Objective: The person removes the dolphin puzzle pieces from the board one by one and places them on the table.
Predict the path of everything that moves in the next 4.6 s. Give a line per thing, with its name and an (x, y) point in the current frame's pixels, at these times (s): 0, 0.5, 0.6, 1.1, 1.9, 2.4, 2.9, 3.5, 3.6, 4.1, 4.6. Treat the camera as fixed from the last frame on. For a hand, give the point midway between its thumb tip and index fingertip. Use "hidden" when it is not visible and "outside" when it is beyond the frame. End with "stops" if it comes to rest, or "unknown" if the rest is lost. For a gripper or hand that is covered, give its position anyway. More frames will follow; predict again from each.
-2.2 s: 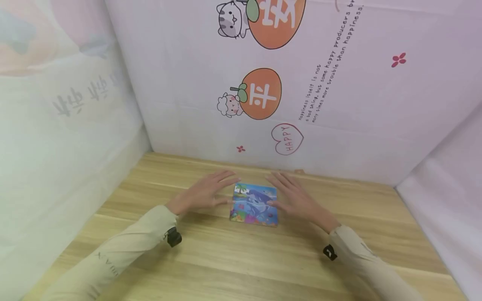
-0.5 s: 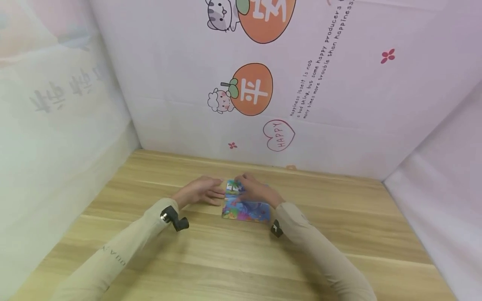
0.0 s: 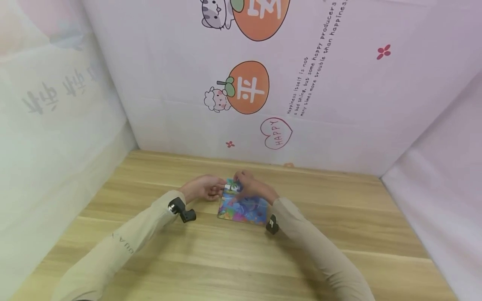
palm tree puzzle piece: (233, 186) (231, 186) (231, 187) (231, 186) (241, 190) (262, 185) (273, 188) stops
left hand: (231, 184) (228, 190) (229, 191) (230, 194) (229, 194) (226, 193) (226, 191) stops
right hand: (238, 191) (236, 191) (236, 191) (235, 190) (245, 184) (272, 183) (282, 185) (285, 189) (284, 189) (281, 181) (271, 182)

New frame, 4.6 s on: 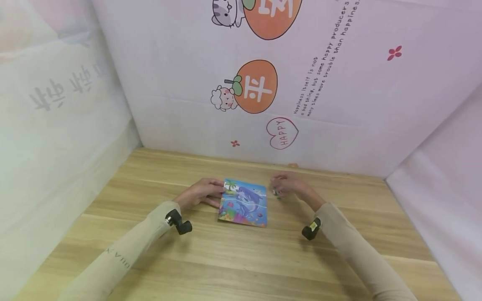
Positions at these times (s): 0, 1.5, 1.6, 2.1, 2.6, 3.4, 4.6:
right hand: (277, 182) (246, 191) (246, 192) (247, 191) (252, 188) (255, 192) (254, 193)

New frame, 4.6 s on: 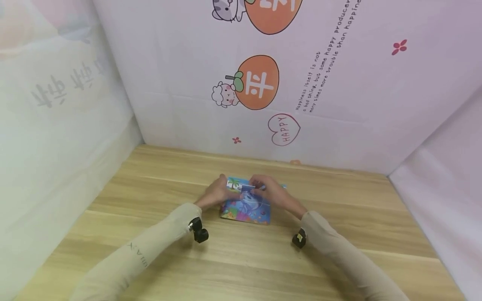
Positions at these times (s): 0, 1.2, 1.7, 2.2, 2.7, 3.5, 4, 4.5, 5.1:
purple dolphin puzzle piece: (247, 185) (269, 176) (293, 182) (300, 191) stops
left hand: (239, 188) (238, 192) (229, 188) stops
right hand: (255, 191) (279, 176) (302, 179) (311, 189) (311, 190) (312, 190) (304, 184) (280, 183) (259, 188)

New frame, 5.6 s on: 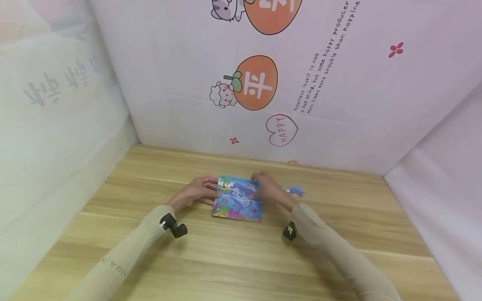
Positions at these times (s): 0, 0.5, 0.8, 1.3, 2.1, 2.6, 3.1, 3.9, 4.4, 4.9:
blue corner puzzle piece: (254, 186) (252, 185) (253, 185) (257, 184) (287, 180) (306, 184) (315, 194) stops
right hand: (255, 190) (254, 187) (256, 183) (261, 183) (295, 179) (314, 181) (324, 191) (323, 191) (324, 195) (322, 191)

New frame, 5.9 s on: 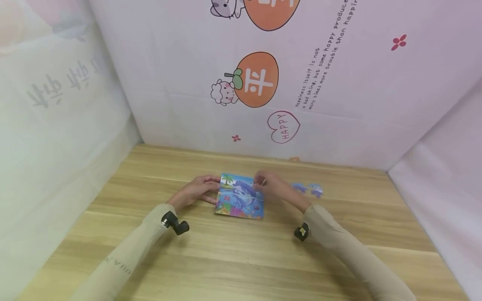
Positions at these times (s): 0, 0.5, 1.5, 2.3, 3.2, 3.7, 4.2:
blue edge puzzle piece with red spot: (226, 195) (226, 195) (226, 193) (236, 190) (285, 201) (287, 203) (282, 203)
right hand: (258, 187) (231, 192) (232, 195) (242, 185) (293, 197) (297, 202) (292, 200)

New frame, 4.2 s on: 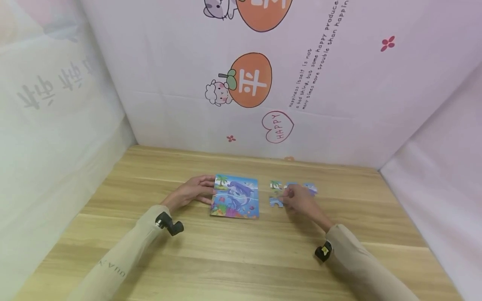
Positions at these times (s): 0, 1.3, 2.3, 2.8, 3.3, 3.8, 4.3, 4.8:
blue and white center puzzle piece: (236, 196) (236, 196) (236, 196) (234, 194) (234, 192) (235, 193) (255, 194) (286, 197)
right hand: (287, 199) (274, 197) (240, 193) (238, 196) (237, 193) (240, 190) (261, 188) (294, 190)

